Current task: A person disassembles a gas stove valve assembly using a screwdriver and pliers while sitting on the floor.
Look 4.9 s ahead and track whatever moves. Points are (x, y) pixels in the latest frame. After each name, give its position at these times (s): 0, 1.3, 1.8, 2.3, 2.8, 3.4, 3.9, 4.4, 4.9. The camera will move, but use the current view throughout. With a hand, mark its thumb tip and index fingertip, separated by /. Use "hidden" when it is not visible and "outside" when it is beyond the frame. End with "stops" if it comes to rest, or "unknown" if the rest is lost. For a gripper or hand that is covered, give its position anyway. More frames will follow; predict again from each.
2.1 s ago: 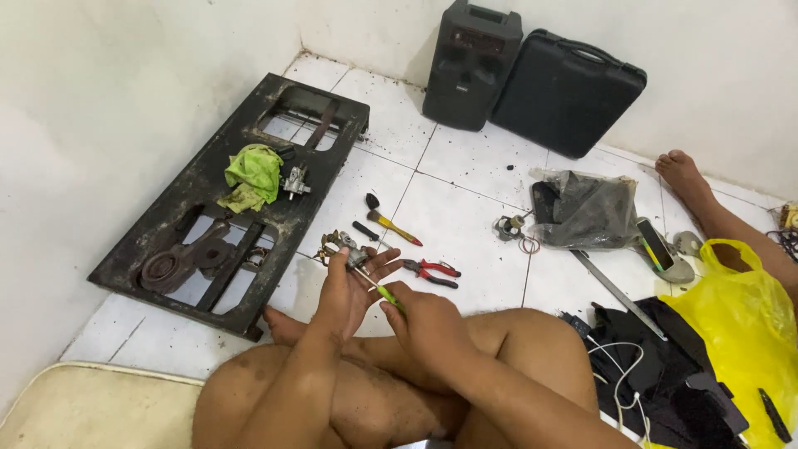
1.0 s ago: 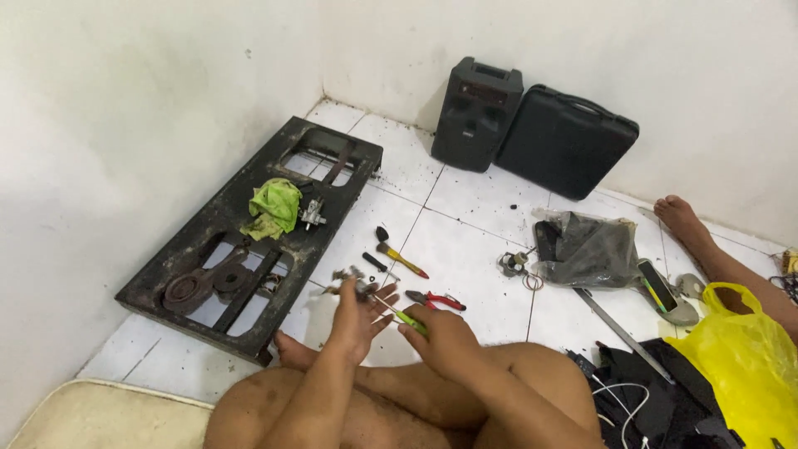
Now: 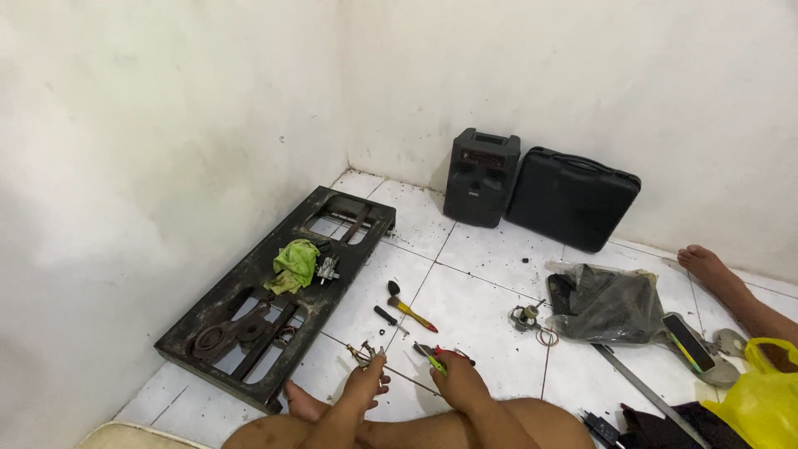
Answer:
metal gas valve assembly: (367, 357) (366, 356) (365, 354) (368, 356) (370, 355) (366, 351) (349, 344) stops
green-handled screwdriver: (433, 360) (439, 353) (438, 350) (437, 354) (436, 354) (428, 350) (393, 378) stops
left hand: (380, 355)/(387, 372) (380, 355)/(387, 371) (380, 355)/(386, 369) (381, 356)/(386, 372) (382, 357)/(387, 368) (380, 350)/(387, 362) (331, 336)/(376, 339) (324, 336)/(375, 335) (342, 337)/(374, 339)
right hand: (435, 373)/(436, 364) (442, 370)/(441, 353) (443, 369)/(442, 353) (442, 370)/(443, 354) (441, 372)/(441, 354) (437, 367)/(435, 348) (400, 391)/(394, 374) (397, 386)/(392, 370) (402, 383)/(394, 381)

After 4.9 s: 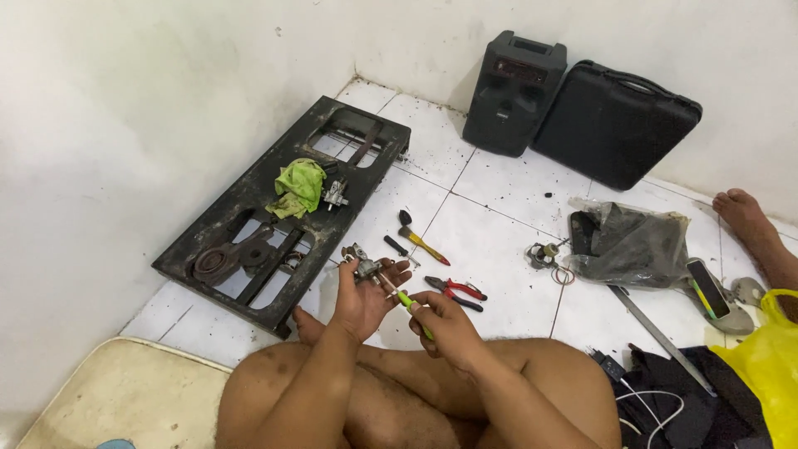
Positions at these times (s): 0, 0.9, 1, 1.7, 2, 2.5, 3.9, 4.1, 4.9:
green-handled screwdriver: (405, 299) (407, 298) (407, 298) (405, 298) (400, 298) (394, 303) (404, 302) (404, 303) (389, 308)
right hand: (416, 308)/(407, 305) (413, 305)/(405, 304) (412, 306)/(406, 305) (411, 309)/(412, 304) (412, 309)/(404, 303) (403, 310)/(394, 311) (404, 315)/(406, 303) (406, 311)/(404, 305) (393, 322)/(391, 309)

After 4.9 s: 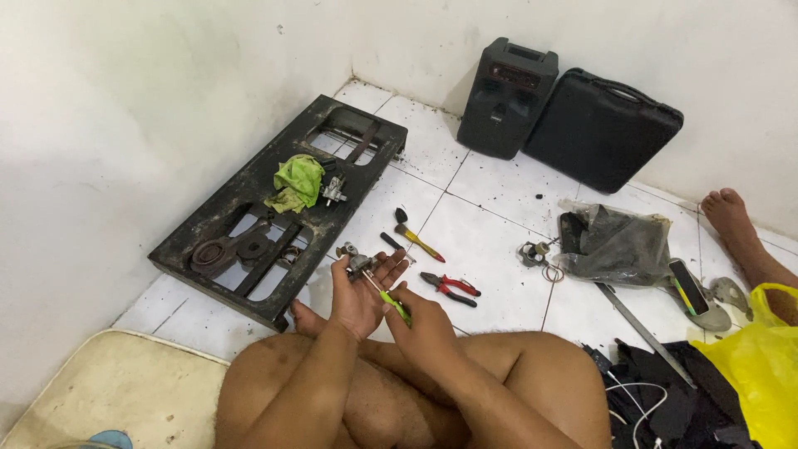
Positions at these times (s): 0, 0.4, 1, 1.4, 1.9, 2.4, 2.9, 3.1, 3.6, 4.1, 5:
metal gas valve assembly: (355, 261) (354, 260) (359, 259) (363, 255) (364, 256) (364, 258) (350, 252) (359, 250) (372, 264) (373, 267) (387, 267)
green-handled screwdriver: (388, 298) (385, 298) (384, 305) (388, 304) (393, 296) (389, 301) (403, 300) (413, 288) (416, 288) (410, 289) (409, 291)
left hand: (344, 255)/(381, 256) (342, 254)/(378, 255) (347, 253)/(383, 256) (350, 250)/(389, 254) (355, 250)/(388, 258) (355, 253)/(391, 261) (357, 250)/(378, 243) (380, 257)/(368, 233) (391, 271)/(383, 236) (392, 278)/(386, 241) (405, 284)/(399, 248)
right hand: (392, 311)/(390, 299) (389, 307)/(386, 299) (389, 304)/(377, 303) (396, 298)/(376, 307) (397, 309)/(396, 299) (396, 311)/(387, 315) (404, 318)/(401, 293) (415, 307)/(414, 284) (417, 306)/(412, 275) stops

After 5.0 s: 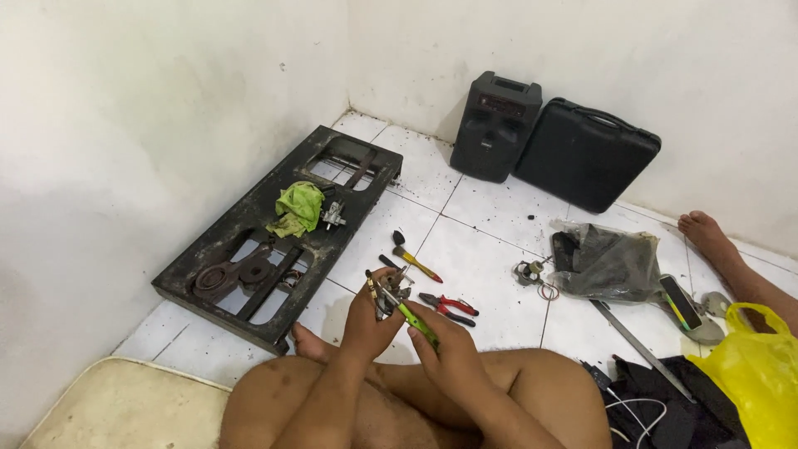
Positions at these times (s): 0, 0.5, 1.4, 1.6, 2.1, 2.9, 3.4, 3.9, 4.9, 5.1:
metal gas valve assembly: (387, 293) (393, 304) (387, 297) (395, 298) (396, 299) (402, 303) (417, 324) (422, 319) (412, 320) (399, 304)
green-handled screwdriver: (409, 316) (426, 307) (431, 317) (451, 307) (464, 310) (468, 309) (466, 313) (471, 307) (509, 272) (485, 290)
left hand: (404, 309)/(397, 274) (407, 316)/(416, 284) (401, 308)/(400, 272) (404, 310)/(396, 268) (401, 315)/(389, 257) (408, 319)/(401, 261) (419, 336)/(431, 291) (421, 340)/(433, 302) (415, 338)/(420, 320) (403, 304)/(417, 300)
right hand: (414, 335)/(408, 303) (429, 326)/(423, 297) (436, 339)/(429, 304) (456, 327)/(459, 303) (483, 334)/(468, 308) (484, 328)/(470, 306) (482, 314)/(475, 312) (478, 315)/(468, 300) (524, 280)/(513, 268) (494, 300)/(486, 280)

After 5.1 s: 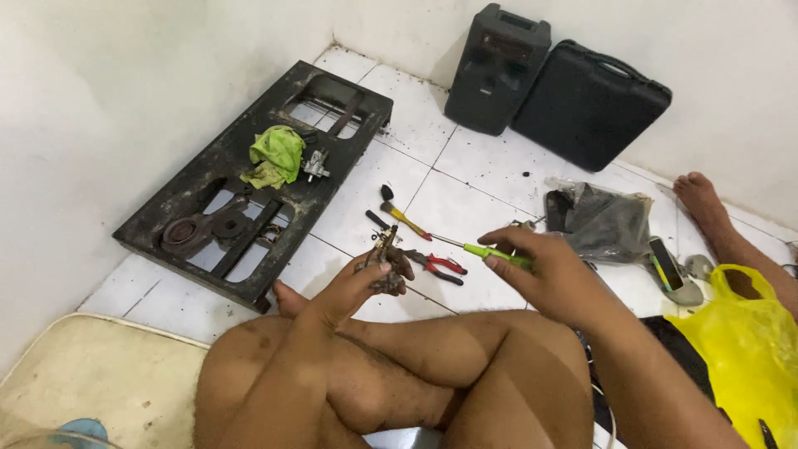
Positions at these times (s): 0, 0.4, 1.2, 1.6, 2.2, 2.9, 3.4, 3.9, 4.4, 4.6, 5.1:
metal gas valve assembly: (385, 263) (389, 269) (388, 263) (368, 249) (342, 244) (334, 246) stops
green-handled screwdriver: (480, 251) (467, 258) (458, 271) (437, 286) (390, 291) (382, 295) (372, 293) (371, 286) stops
left hand: (390, 263)/(404, 259) (390, 286)/(407, 268) (391, 271)/(404, 259) (352, 235)/(386, 236) (307, 240)/(365, 232) (294, 249)/(355, 233) (292, 250)/(345, 234) (294, 248)/(346, 241) (318, 239)/(345, 241) (323, 239)/(348, 242) (325, 239)/(345, 244)
right hand: (489, 262)/(481, 241) (476, 270)/(466, 250) (472, 285)/(458, 265) (443, 302)/(434, 274) (399, 309)/(393, 285) (392, 314)/(385, 289) (383, 313)/(377, 287) (378, 296)/(371, 278) (377, 297)/(368, 278) (383, 297)/(371, 284) (385, 288)/(371, 280)

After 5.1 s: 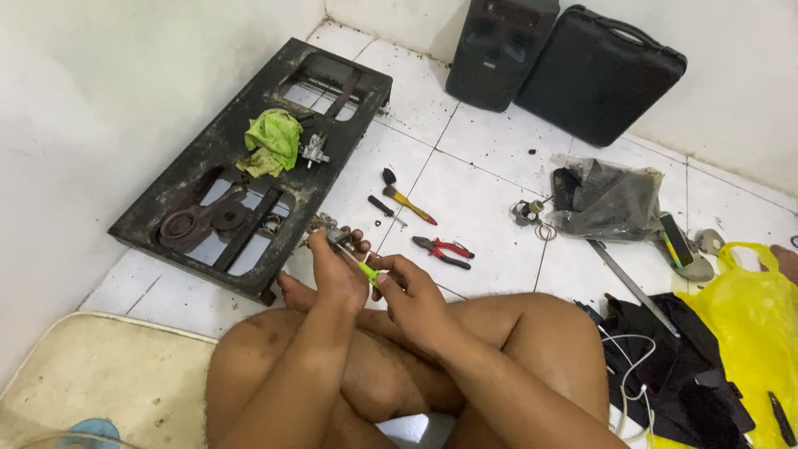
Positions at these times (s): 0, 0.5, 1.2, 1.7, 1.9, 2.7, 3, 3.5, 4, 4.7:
metal gas valve assembly: (328, 231) (335, 234) (331, 236) (334, 240) (338, 242) (336, 238) (336, 244) (319, 245) (307, 237) (201, 327)
green-handled screwdriver: (368, 271) (372, 275) (364, 269) (364, 274) (369, 274) (345, 262) (369, 265) (409, 272) (458, 279) hidden
left hand: (321, 226)/(343, 230) (329, 230)/(349, 235) (327, 231)/(347, 239) (325, 238)/(348, 245) (325, 237)/(340, 241) (317, 231)/(336, 246) (326, 228)/(350, 251) (324, 231)/(284, 269) (290, 229)/(325, 232) (165, 328)/(226, 304)
right hand: (386, 276)/(372, 268) (389, 276)/(377, 272) (370, 285)/(371, 276) (369, 293)/(371, 282) (367, 293)/(365, 280) (351, 267)/(350, 264) (363, 264)/(362, 265) (355, 288)/(358, 280) (475, 294)/(463, 276) (768, 393)/(709, 283)

